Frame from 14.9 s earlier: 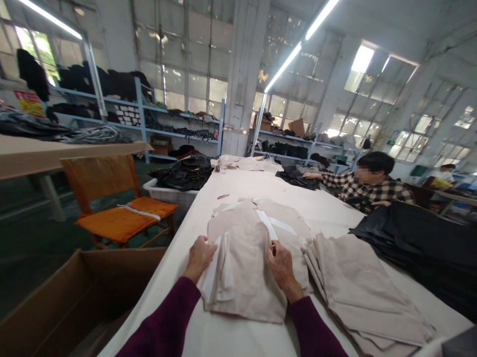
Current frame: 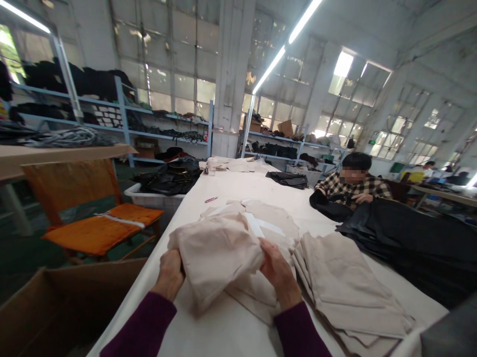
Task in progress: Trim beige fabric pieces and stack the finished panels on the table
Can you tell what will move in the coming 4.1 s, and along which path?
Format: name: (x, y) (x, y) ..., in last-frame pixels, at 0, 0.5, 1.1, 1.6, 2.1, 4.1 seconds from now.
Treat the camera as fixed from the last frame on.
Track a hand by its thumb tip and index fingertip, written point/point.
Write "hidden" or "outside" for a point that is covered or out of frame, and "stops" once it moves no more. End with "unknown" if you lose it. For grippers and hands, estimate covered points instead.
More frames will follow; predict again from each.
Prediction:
beige fabric panel: (216, 256) (226, 272) (234, 256) (242, 250) (228, 246) (223, 266)
right hand: (263, 240)/(257, 239) (281, 233)/(277, 236) (268, 240)/(265, 239) (279, 239)/(275, 240) (257, 246)/(262, 231) (266, 237)/(258, 240)

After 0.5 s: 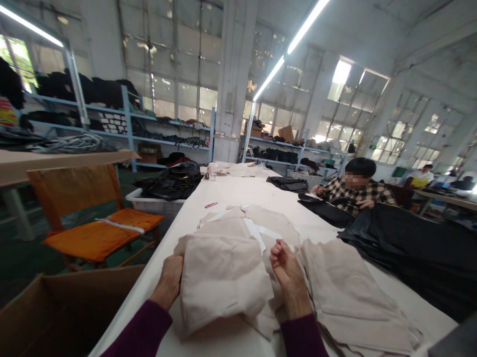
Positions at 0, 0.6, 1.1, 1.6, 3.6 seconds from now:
beige fabric panel: (224, 280) (232, 263) (240, 257) (226, 253) (220, 274)
left hand: (185, 259)/(183, 267) (209, 248)/(218, 251) (216, 254)/(220, 262) (203, 247)/(206, 241) (198, 257)/(201, 250)
right hand: (280, 240)/(276, 243) (266, 247)/(264, 246) (278, 246)/(274, 247) (255, 253)/(261, 237) (264, 243)/(256, 247)

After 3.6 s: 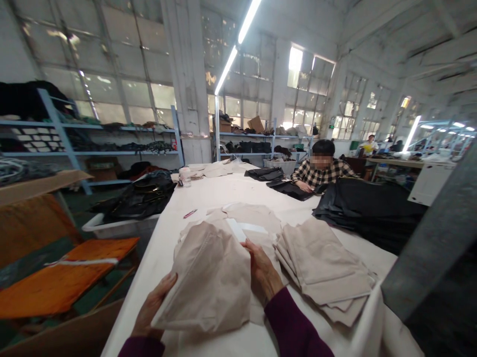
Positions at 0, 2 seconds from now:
beige fabric panel: (207, 283) (286, 157)
left hand: (181, 274)/(183, 265) (209, 279)/(222, 270)
right hand: (246, 241)/(239, 246) (321, 158)/(313, 150)

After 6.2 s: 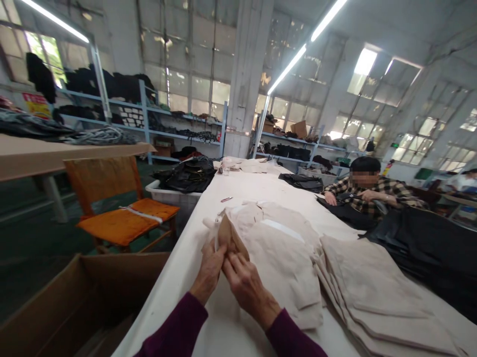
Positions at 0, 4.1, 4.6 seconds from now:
beige fabric panel with white strip: (226, 243) (248, 243) (246, 240)
left hand: (230, 241)/(227, 233) (223, 236)/(224, 247) (247, 255)/(250, 258)
right hand: (227, 272)/(221, 268) (266, 240)/(266, 239) (261, 240)/(262, 236)

